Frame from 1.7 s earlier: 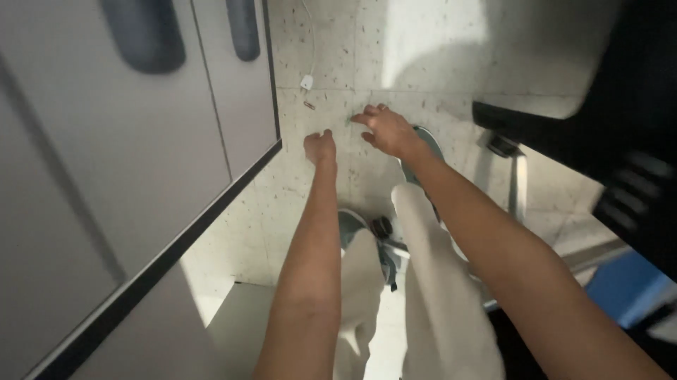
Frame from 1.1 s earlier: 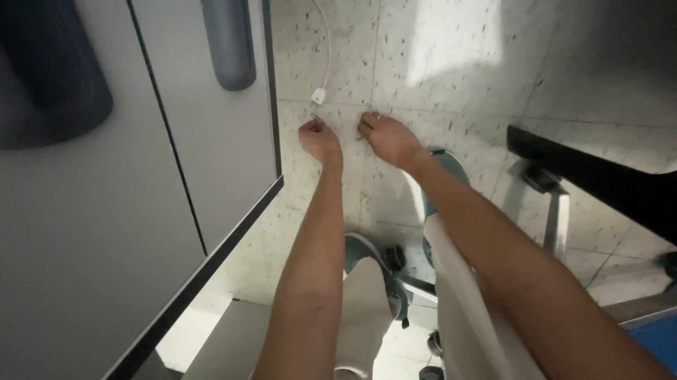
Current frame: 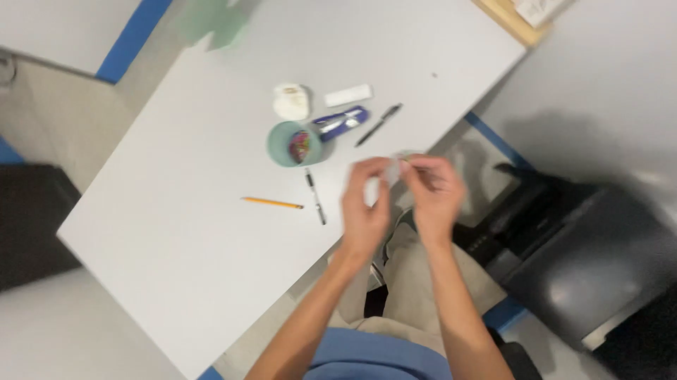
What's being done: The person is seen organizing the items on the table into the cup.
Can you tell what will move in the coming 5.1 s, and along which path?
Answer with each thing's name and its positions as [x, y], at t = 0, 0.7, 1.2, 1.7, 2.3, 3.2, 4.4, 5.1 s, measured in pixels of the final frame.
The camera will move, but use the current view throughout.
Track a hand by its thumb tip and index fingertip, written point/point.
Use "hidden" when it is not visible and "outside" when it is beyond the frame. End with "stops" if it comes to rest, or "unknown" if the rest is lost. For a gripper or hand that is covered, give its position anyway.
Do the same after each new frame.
mint cup with paper clips: [293, 144] [365, 152] [360, 147] [370, 148] [369, 153] [369, 149] [367, 141] [367, 141]
dark blue stapler: [341, 122] [414, 148] [424, 153] [387, 138] [377, 120] [370, 131] [362, 126] [362, 126]
clear pen with black grip: [315, 196] [315, 196] [315, 196] [315, 196] [315, 196] [315, 196] [315, 196] [313, 153]
yellow pencil: [273, 203] [273, 203] [273, 203] [273, 203] [273, 203] [273, 203] [273, 203] [225, 162]
left hand: [384, 177]/[384, 162] [381, 168]/[345, 138] [380, 158]/[341, 144] [390, 164]/[353, 136] [387, 170]/[353, 139] [383, 167]/[346, 135] [354, 172]/[325, 156] [344, 186]/[340, 189]
right hand: [407, 167]/[413, 165] [429, 163]/[427, 137] [429, 166]/[433, 146] [399, 151]/[399, 129] [378, 134]/[385, 114] [373, 149]/[374, 122] [379, 207]/[391, 206] [376, 162]/[386, 166]

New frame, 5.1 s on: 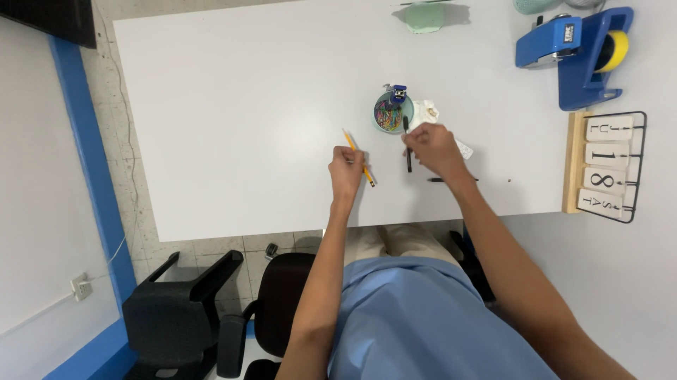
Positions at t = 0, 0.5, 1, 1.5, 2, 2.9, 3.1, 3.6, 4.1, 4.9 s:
clear pen with black grip: [407, 145] [388, 120] [383, 115] [387, 105] [394, 113] [394, 113] [394, 113] hidden hidden hidden
black pen: [442, 179] [442, 179] [442, 179] [442, 179] [442, 179] [439, 152] [418, 151] [412, 130] [392, 123] [389, 123]
yellow pencil: [360, 158] [373, 134] [372, 132] [374, 126] [367, 131] [380, 144] [375, 151] [353, 120] [359, 111] [357, 106]
left hand: [359, 151]/[353, 152] [388, 125]/[387, 134] [383, 130]/[389, 134] [381, 123]/[387, 136] [373, 128]/[380, 138] [411, 147]/[392, 162] [399, 136]/[387, 153] [369, 110]/[368, 130] [376, 116]/[368, 125] [378, 111]/[371, 118]
right hand: [403, 137]/[410, 143] [382, 117]/[397, 124] [387, 113]/[392, 122] [386, 124]/[391, 130] [415, 116]/[409, 132] [444, 158]/[450, 151] [419, 160]/[419, 143] [404, 129]/[409, 116] [392, 131]/[396, 122] [384, 136]/[393, 124]

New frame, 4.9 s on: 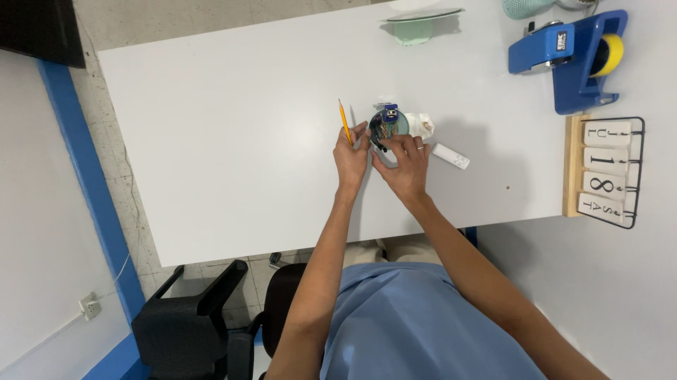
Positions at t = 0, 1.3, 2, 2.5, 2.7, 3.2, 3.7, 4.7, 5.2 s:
yellow pencil: [346, 127] [383, 138] [380, 136] [381, 138] [383, 139] [407, 152] [411, 164] [391, 143] [391, 145]
left hand: [367, 130]/[361, 137] [361, 140]/[358, 142] [368, 143]/[363, 130] [370, 142]/[366, 128] [371, 142]/[366, 128] [393, 158]/[384, 139] [393, 147]/[390, 137] [391, 143]/[387, 133] [386, 147]/[391, 138]
right hand: [375, 155]/[383, 143] [387, 157]/[387, 145] [380, 154]/[381, 142] [385, 158]/[387, 145] [387, 158]/[388, 145] [416, 171]/[419, 160] [418, 180]/[421, 168] [384, 157]/[393, 141] [388, 159]/[398, 143]

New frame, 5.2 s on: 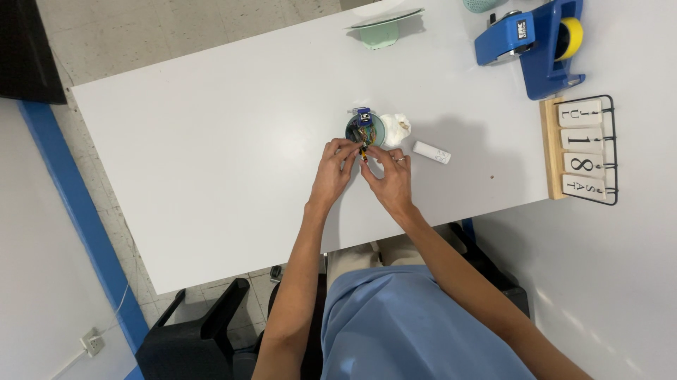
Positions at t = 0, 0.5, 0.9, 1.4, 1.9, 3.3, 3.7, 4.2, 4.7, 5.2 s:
white rectangular eraser: [432, 152] [432, 152] [432, 152] [425, 158] [420, 136] [363, 137] stops
left hand: [357, 153]/[361, 143] [353, 151]/[355, 141] [344, 138]/[335, 131] [341, 140]/[341, 134] [339, 140]/[337, 135] [376, 160]/[342, 135] [374, 161]/[360, 147] [373, 162]/[358, 148] [376, 166]/[355, 145] [344, 143]/[332, 133]
right hand: [362, 164]/[369, 147] [368, 166]/[376, 148] [370, 169]/[382, 148] [428, 167]/[440, 146] [421, 141]/[420, 132] [369, 143]/[365, 134] [367, 145]/[362, 137] [363, 148]/[358, 137] [382, 134]/[371, 127] [389, 147]/[401, 106]

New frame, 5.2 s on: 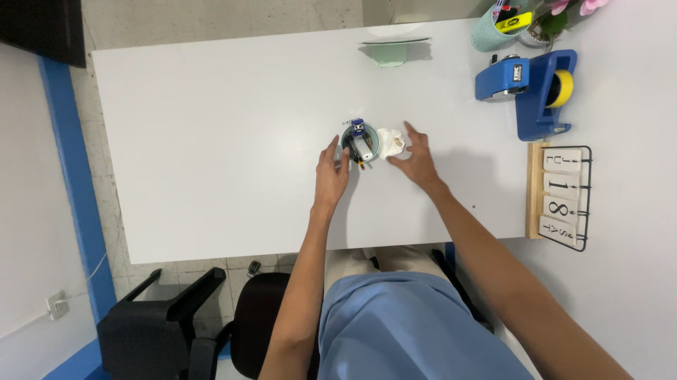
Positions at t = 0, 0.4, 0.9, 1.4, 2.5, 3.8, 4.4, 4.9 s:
mint cup with paper clips: [360, 142] [362, 137] [429, 105] [477, 47] [475, 37] [477, 22] stops
dark blue stapler: [358, 127] [357, 122] [428, 89] [482, 26] [479, 17] [486, 1] stops
yellow pencil: [360, 163] [363, 155] [427, 123] [477, 63] [475, 51] [475, 37] [476, 35] [473, 32]
white rectangular eraser: [363, 149] [366, 143] [435, 113] [484, 53] [481, 44] [485, 33] [485, 31] [481, 29]
crumpled white tissue: [391, 142] [394, 152] [437, 157] [440, 172] stops
mint perforated cup: [499, 27] [499, 27] [499, 27] [499, 27] [531, 2] [542, 127] [552, 125] [566, 120]
black-handled scissors: outside outside outside outside outside [550, 105] [546, 107] [544, 102]
clear ruler: hidden hidden hidden hidden outside [553, 132] [551, 131] [551, 125]
yellow highlighter: [513, 23] [513, 23] [513, 23] [513, 23] [537, 7] [527, 139] stops
white marker with black cap: outside outside outside outside outside [512, 124] stops
left hand: [347, 148]/[337, 137] [349, 145]/[342, 134] [417, 107]/[411, 97] [468, 47]/[459, 39] [465, 36]/[453, 37] [465, 19]/[461, 22] [465, 19]/[458, 21] [462, 20]/[448, 21]
right hand: [388, 160]/[405, 123] [397, 170]/[397, 153] [449, 171]/[459, 148] [556, 20]/[548, 26] [549, 7]/[545, 14] [540, 147]/[534, 151] [538, 146]/[533, 147] [542, 141]/[536, 143]

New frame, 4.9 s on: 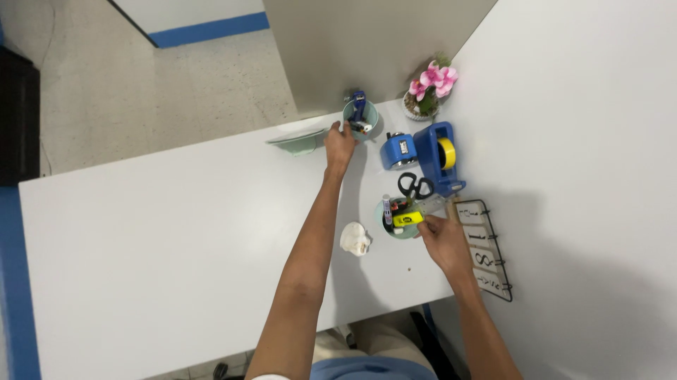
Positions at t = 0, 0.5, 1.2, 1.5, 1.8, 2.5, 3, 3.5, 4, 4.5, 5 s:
mint cup with paper clips: [361, 118] [368, 142] stops
dark blue stapler: [359, 103] [365, 128] stops
yellow pencil: [360, 129] [370, 152] stops
mint perforated cup: [400, 217] [299, 244] [215, 304] [198, 305] [198, 305] [198, 305] [198, 305] [198, 305] [210, 279] [221, 269] [214, 272]
black-handled scissors: [415, 188] [326, 200] [274, 225] [272, 230] [274, 235] [329, 209] [320, 217] [315, 218] [308, 219] stops
clear ruler: [431, 206] [342, 212] [286, 236] [293, 239] [300, 242] [314, 248] [310, 255] [304, 265] stops
yellow highlighter: [408, 220] [327, 230] [283, 252] [280, 252] [264, 250] [226, 246] [242, 254] [255, 257] [256, 266] [256, 266] hidden
white marker with black cap: [387, 211] [304, 227] [257, 254] [264, 254] [254, 262] [196, 257] [224, 255] [239, 263] [235, 281] stops
red and black stapler: [399, 206] [305, 227] [236, 261] [236, 261] [236, 261] [236, 261] [236, 261] [236, 261] [252, 251] [278, 245] [299, 241]
left hand: [347, 121]/[341, 121] [296, 239]/[296, 218] [291, 260]/[259, 235] [288, 257]/[269, 234] [274, 253]/[268, 237] [220, 239]/[228, 230] [246, 249]/[244, 256] [258, 256]/[243, 252] [268, 250]/[291, 251] [272, 236]/[266, 236] [270, 241]/[243, 247]
right hand: [422, 223]/[421, 224] [338, 230]/[337, 231] [276, 244]/[282, 229] [272, 246]/[281, 238] [269, 247]/[280, 243] [329, 211]/[332, 214] [314, 224]/[320, 228] [275, 242]/[269, 222] [271, 244]/[268, 234] [293, 236]/[289, 223] [319, 237]/[318, 229]

